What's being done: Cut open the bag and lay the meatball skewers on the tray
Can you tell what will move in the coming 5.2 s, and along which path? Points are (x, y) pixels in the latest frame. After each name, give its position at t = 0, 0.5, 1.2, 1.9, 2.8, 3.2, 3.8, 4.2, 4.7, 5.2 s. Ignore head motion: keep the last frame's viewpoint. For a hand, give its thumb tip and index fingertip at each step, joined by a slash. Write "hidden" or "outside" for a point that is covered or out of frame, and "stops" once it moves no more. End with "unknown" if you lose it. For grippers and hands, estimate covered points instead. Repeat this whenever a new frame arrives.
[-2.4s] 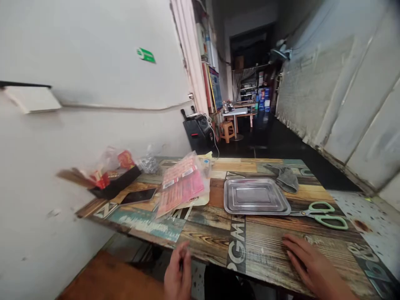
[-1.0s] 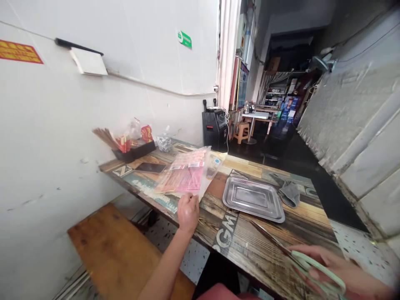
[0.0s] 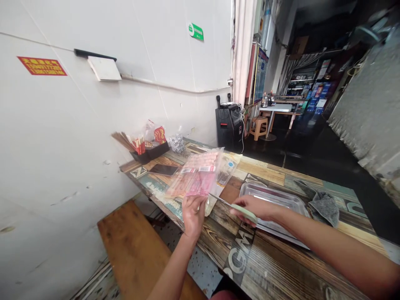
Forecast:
green-handled scissors: (235, 208) (280, 256) (276, 256) (273, 255) (278, 274) (281, 284) (198, 204) (196, 204) (206, 214) (238, 244)
left hand: (204, 199)/(206, 198) (194, 190)/(194, 193) (192, 189)/(195, 195) (139, 191)/(139, 198) (177, 200)/(178, 207) (178, 199)/(179, 206) (172, 195)/(178, 202) (169, 194)/(173, 204) (174, 195)/(176, 206) unknown
right hand: (231, 215)/(237, 218) (290, 262)/(276, 249) (209, 184)/(211, 189) (223, 177)/(228, 184) unknown

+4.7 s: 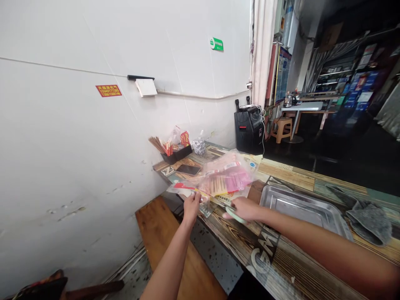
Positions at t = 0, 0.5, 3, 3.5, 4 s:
clear and pink plastic bag: (225, 174) hidden (219, 176) stops
green-handled scissors: (228, 209) (260, 242) stops
bunch of meatball skewers: (221, 172) hidden (215, 178) stops
right hand: (223, 216)/(234, 215) (262, 247)/(260, 230) unknown

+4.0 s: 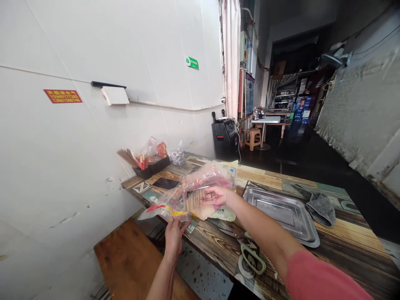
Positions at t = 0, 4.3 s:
bunch of meatball skewers: (200, 188) (272, 206)
right hand: (206, 192)/(205, 194) (248, 198)/(247, 207)

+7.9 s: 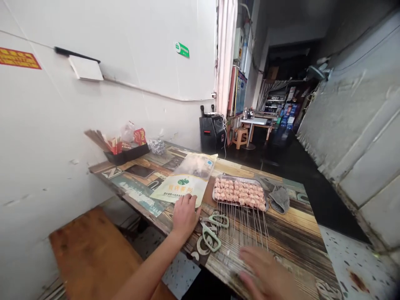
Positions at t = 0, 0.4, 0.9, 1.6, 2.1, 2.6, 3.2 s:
green-handled scissors: (209, 227) (207, 225) (192, 230) (193, 219) (189, 209) (190, 204) (192, 222)
pale yellow food bag with green logo: (188, 178) (179, 176) (177, 175) (173, 175) (172, 174) (169, 174) (173, 174)
left hand: (201, 206)/(197, 199) (193, 203)/(193, 204) (163, 208)/(166, 207) (162, 208)/(167, 203) (166, 208)/(172, 201) (165, 207)/(171, 199) (163, 194)/(164, 194)
right hand: (231, 270)/(222, 256) (207, 242)/(205, 227) (197, 242)/(197, 236) (187, 214)/(192, 222) (184, 200)/(182, 209) (183, 198)/(183, 207) (192, 227)/(194, 221)

